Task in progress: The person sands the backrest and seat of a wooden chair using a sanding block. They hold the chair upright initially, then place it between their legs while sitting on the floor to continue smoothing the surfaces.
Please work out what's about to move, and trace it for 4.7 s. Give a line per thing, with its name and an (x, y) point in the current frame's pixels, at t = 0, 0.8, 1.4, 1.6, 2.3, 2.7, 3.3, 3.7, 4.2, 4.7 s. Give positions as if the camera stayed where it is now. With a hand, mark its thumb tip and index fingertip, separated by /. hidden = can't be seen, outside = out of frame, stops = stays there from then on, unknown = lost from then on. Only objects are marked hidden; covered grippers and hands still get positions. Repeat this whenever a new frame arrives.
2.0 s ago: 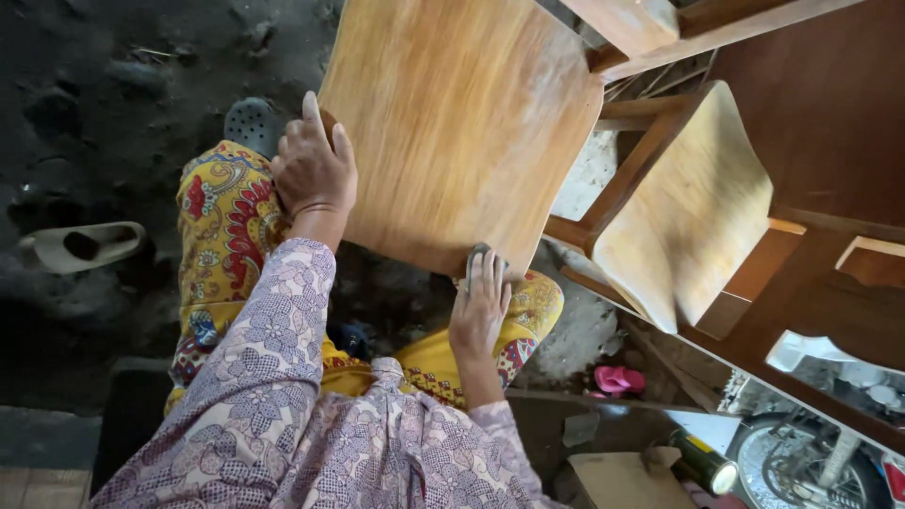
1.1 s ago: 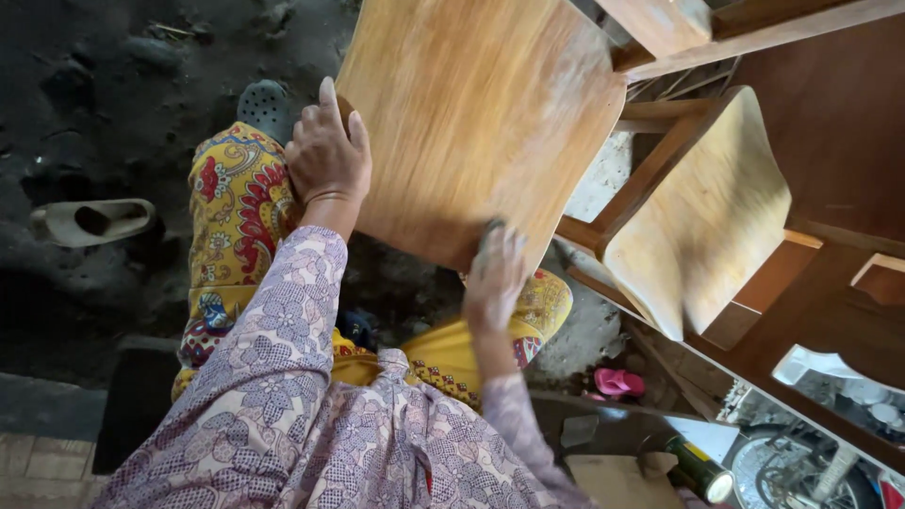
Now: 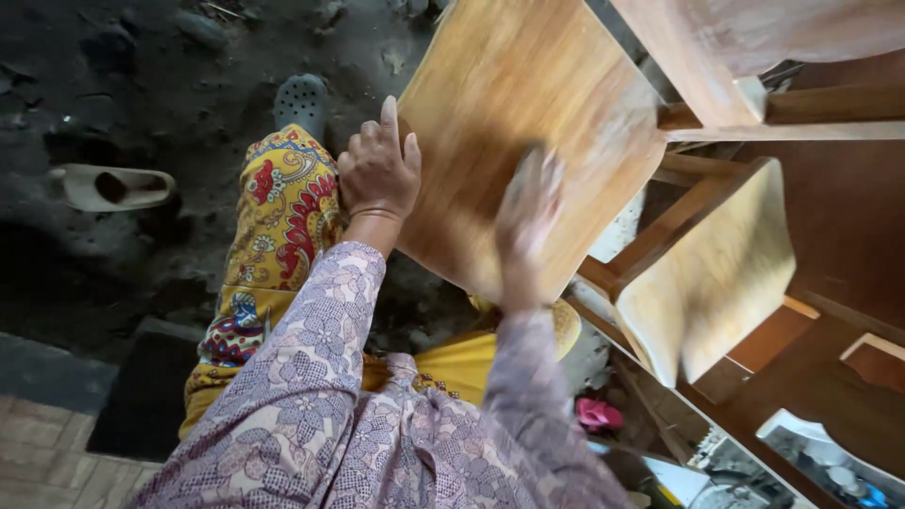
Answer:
small grey sanding block: (537, 160) (577, 54) (463, 250) (478, 210) (532, 107) (451, 238) (552, 25) (465, 212) (440, 284) (465, 299)
left hand: (412, 139)/(388, 97) (418, 141)/(388, 94) (417, 137)/(389, 94) (417, 137)/(389, 94) (417, 139)/(389, 96) (417, 141)/(390, 96) (418, 143)/(390, 97) (417, 145)/(394, 104) (420, 244)/(431, 215) (450, 360)/(444, 320)
right hand: (517, 177)/(537, 150) (555, 77)/(575, 44) (442, 266)/(457, 233) (462, 229)/(475, 197) (513, 132)/(531, 101) (430, 264)/(442, 227) (530, 50)/(552, 13) (453, 240)/(461, 204) (431, 298)/(432, 283) (481, 293)/(466, 279)

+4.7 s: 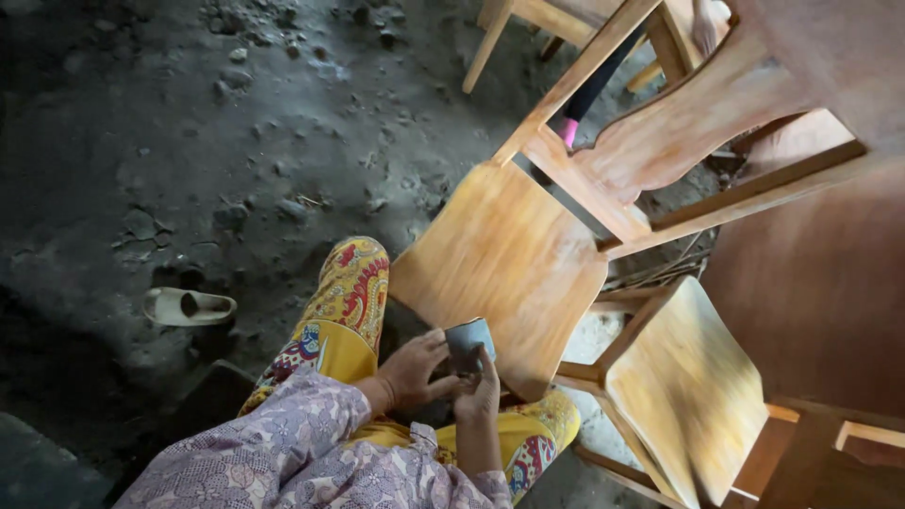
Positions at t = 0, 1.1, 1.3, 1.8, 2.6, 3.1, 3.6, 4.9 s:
small grey sanding block: (470, 344) (440, 317) (465, 288) (498, 224) (529, 211) (501, 246) (483, 296) (455, 344)
left hand: (459, 379)/(454, 350) (439, 334)/(451, 310) (469, 310)/(479, 283) (500, 246)/(508, 227) (526, 232)/(542, 209) (496, 267)/(513, 246) (478, 318)/(497, 298) (455, 362)/(468, 344)
right hand: (481, 347)/(469, 342) (532, 366)/(543, 366) (544, 368)/(560, 367) (552, 365)/(550, 366) (560, 363)/(553, 367) (557, 364)/(555, 366) (556, 365)/(554, 368) (548, 366)/(549, 370)

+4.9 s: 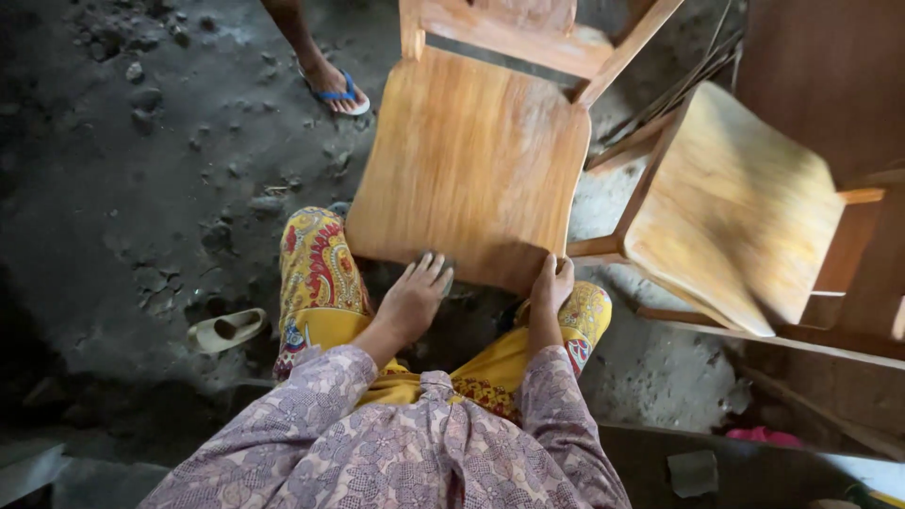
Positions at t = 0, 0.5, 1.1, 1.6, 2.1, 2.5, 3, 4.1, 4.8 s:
small grey sanding block: (437, 276) (419, 268) (392, 256) (395, 237) stops
left hand: (444, 292)/(451, 269) (423, 333)/(420, 338) (398, 267)/(400, 240) (409, 256)/(409, 233) (411, 264)/(410, 242) stops

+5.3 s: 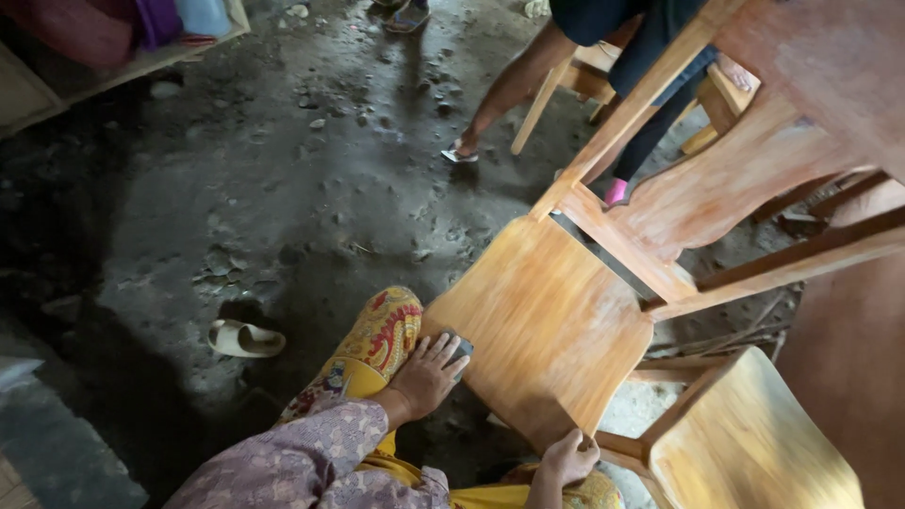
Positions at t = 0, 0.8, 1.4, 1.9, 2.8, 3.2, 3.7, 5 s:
small grey sanding block: (454, 348) (457, 353) (455, 350) (455, 346) (467, 307) (476, 325) (476, 325) (535, 320)
left hand: (458, 378)/(468, 356) (456, 384)/(470, 359) (458, 381)/(469, 359) (458, 378)/(469, 357) (477, 322)/(488, 300) (469, 381)/(482, 347) (461, 375)/(472, 345) (529, 349)/(538, 330)

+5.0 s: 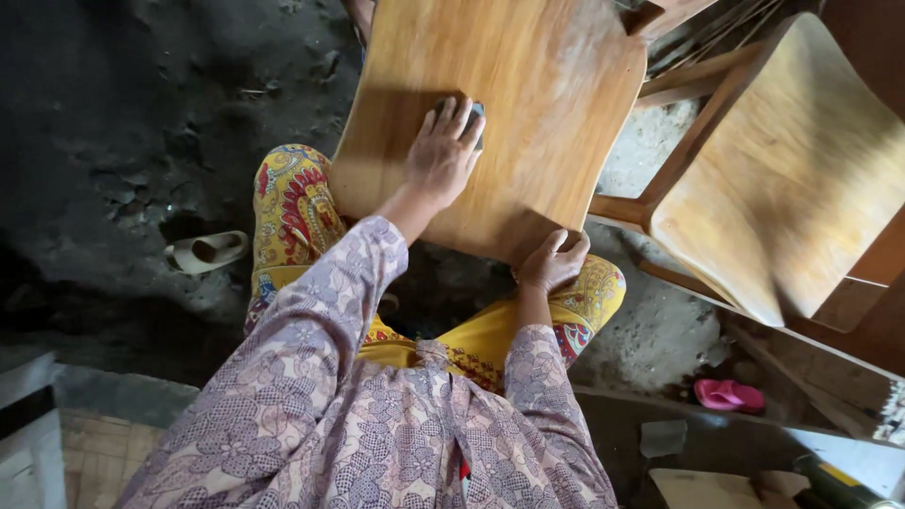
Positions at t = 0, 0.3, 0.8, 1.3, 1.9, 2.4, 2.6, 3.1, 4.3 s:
small grey sanding block: (465, 120) (434, 220) (503, 117) (471, 201) (451, 222) (500, 130) (463, 188) (483, 110) (491, 66)
left hand: (477, 154)/(480, 124) (444, 247)/(453, 221) (506, 149)/(512, 123) (468, 227)/(482, 205) (451, 248)/(464, 225) (505, 161)/(512, 140) (467, 213)/(478, 191) (484, 142)/(493, 116) (497, 94)/(502, 72)

